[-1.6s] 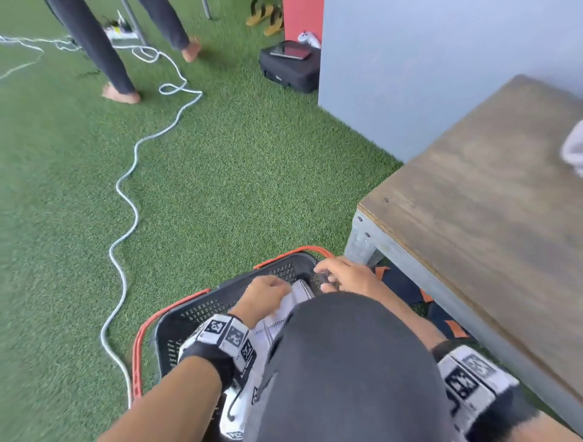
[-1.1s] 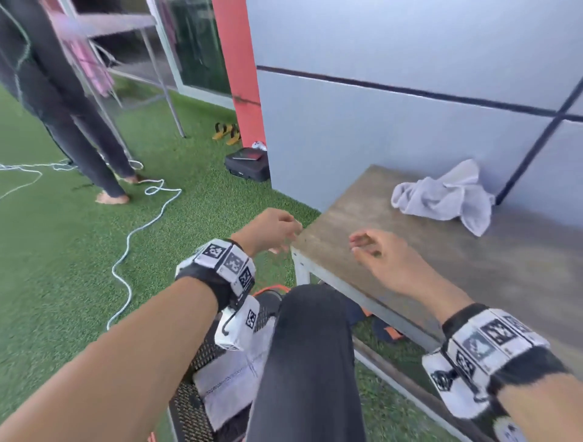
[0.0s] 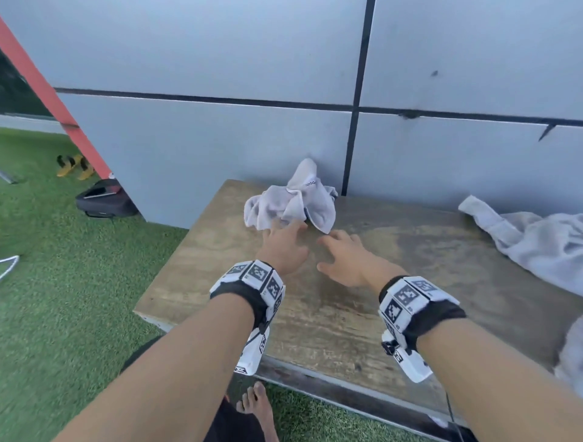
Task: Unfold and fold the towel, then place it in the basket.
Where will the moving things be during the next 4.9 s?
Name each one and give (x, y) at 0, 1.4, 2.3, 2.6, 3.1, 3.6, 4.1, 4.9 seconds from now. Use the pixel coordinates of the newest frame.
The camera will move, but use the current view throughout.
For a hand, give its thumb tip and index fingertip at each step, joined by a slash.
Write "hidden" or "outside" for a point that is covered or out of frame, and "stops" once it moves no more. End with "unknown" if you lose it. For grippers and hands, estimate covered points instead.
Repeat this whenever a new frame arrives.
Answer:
light grey towel with checkered stripe: (293, 200) (383, 266) (404, 265) (406, 254) (374, 254) (351, 284) (329, 296) (391, 146)
left hand: (307, 244)/(308, 229) (326, 202)/(343, 198) (454, 256)/(454, 209) (473, 227)/(470, 225) (361, 207)/(337, 214) (301, 267)/(278, 288) (314, 290)/(312, 302) (334, 86)/(337, 90)
right hand: (319, 263)/(318, 240) (463, 234)/(494, 240) (474, 250)/(478, 206) (504, 261)/(522, 254) (550, 276)/(562, 295) (445, 274)/(472, 302) (366, 304)/(384, 318) (510, 87)/(510, 111)

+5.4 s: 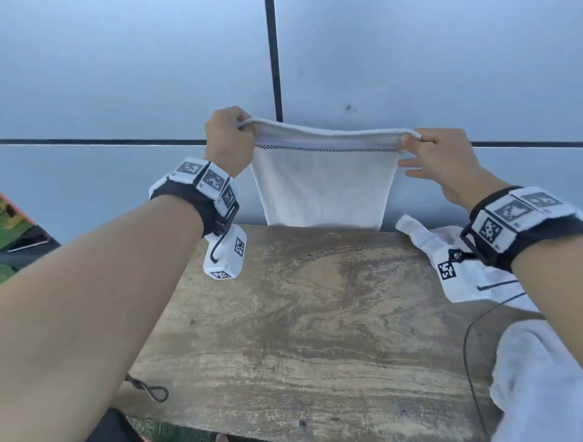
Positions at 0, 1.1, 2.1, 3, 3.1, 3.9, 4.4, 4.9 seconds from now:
light grey towel with checkered stripe: (326, 177) (314, 318) (325, 423) (324, 326) (326, 319) (323, 317) (329, 381) (337, 395)
left hand: (243, 127)/(254, 129) (215, 312)/(207, 332) (216, 361)/(205, 385) (259, 250)/(257, 259) (256, 244)/(257, 251) (261, 254)/(255, 256) (264, 311)/(264, 295) (370, 335)/(365, 325)
right hand: (402, 133)/(396, 139) (432, 341)/(426, 358) (440, 395)/(430, 412) (383, 253)/(378, 257) (384, 247)/(396, 262) (367, 258)/(376, 259) (378, 324)/(381, 320) (372, 336)/(381, 325)

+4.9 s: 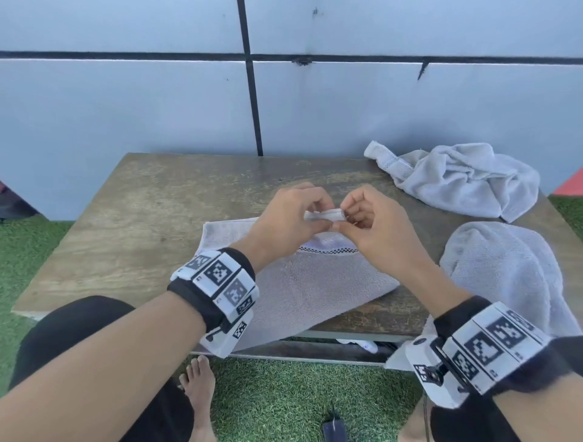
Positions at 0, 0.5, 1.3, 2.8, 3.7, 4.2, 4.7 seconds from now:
left hand: (333, 226)/(328, 217) (336, 221)/(335, 218) (332, 229)/(323, 227) (331, 244)/(320, 243) (266, 226)/(254, 236) (237, 260)/(221, 260) (208, 248)/(191, 264)
right hand: (334, 225)/(342, 213) (347, 213)/(343, 214) (341, 218)/(336, 223) (347, 226)/(345, 227) (378, 202)/(377, 208) (394, 202)/(391, 205) (392, 201)/(390, 206)

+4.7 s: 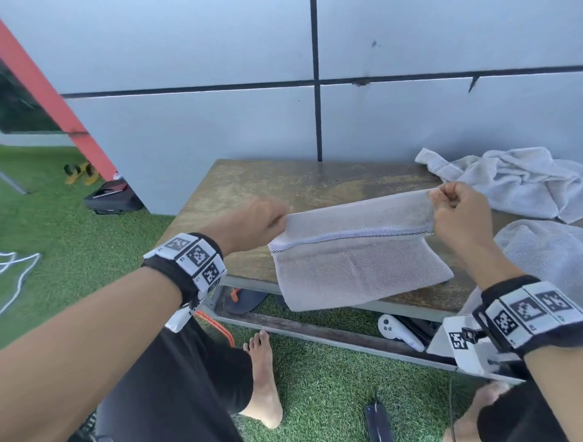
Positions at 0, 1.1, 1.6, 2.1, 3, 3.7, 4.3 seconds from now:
light grey towel with checkered stripe: (355, 251) (352, 256) (350, 256) (345, 129) (348, 236) (348, 227) (347, 231)
left hand: (284, 218)/(272, 229) (266, 227)/(265, 231) (268, 211)/(275, 206) (241, 60)/(251, 70) (281, 222)/(278, 232) (284, 202)/(282, 209) (287, 207)/(284, 209)
right hand: (433, 190)/(431, 194) (434, 196)/(432, 199) (443, 208)/(439, 212) (483, 46)/(481, 47) (431, 218)/(433, 229) (408, 196)/(410, 202) (403, 204)/(405, 205)

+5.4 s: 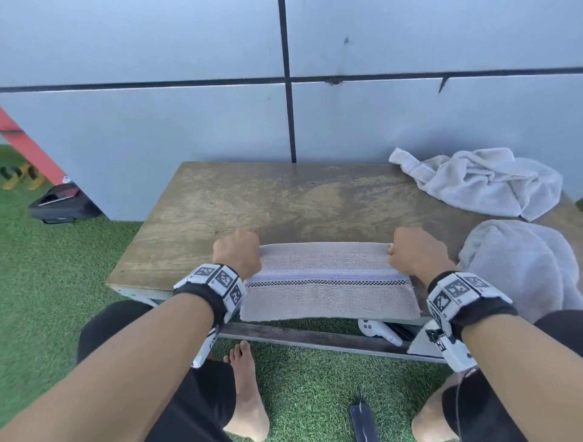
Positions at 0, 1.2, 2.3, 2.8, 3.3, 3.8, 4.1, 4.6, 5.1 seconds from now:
light grey towel with checkered stripe: (328, 281) (336, 228) (335, 233) (335, 233) (335, 233) (335, 233) (332, 240) (331, 242) (332, 255)
left hand: (252, 252)/(248, 257) (268, 235)/(262, 245) (336, 224)/(335, 203) (335, 224)/(335, 203) (310, 225)/(301, 204) (301, 233)/(285, 212) (302, 246)/(281, 224) (303, 257)/(275, 237) (284, 291)/(293, 283)
right hand: (393, 248)/(399, 250) (412, 239)/(418, 250) (343, 224)/(344, 205) (342, 224)/(344, 205) (358, 228)/(366, 207) (381, 235)/(391, 216) (383, 239)/(390, 220) (354, 260)/(356, 261) (349, 315)/(357, 249)

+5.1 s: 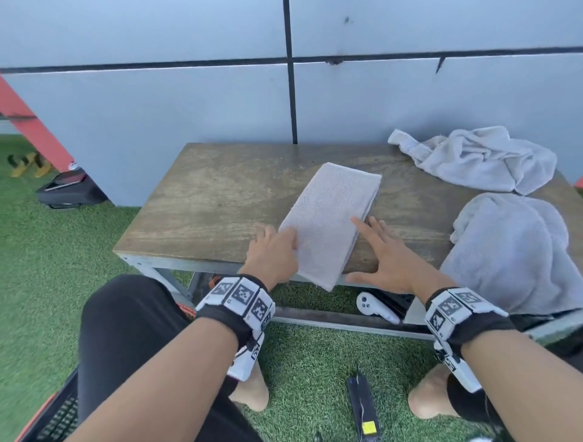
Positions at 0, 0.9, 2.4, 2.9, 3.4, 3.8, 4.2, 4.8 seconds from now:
left hand: (284, 255)/(293, 248) (305, 234)/(310, 237) (309, 189)/(302, 204) (332, 210)/(330, 192) (323, 208)/(318, 190) (317, 212)/(297, 198) (320, 224)/(289, 201) (302, 217)/(287, 202)
right hand: (346, 277)/(354, 217) (353, 261)/(344, 267) (359, 200)/(373, 218) (340, 213)/(341, 195) (343, 212)/(348, 193) (347, 223)/(366, 220) (335, 226)/(350, 203) (337, 230)/(347, 208)

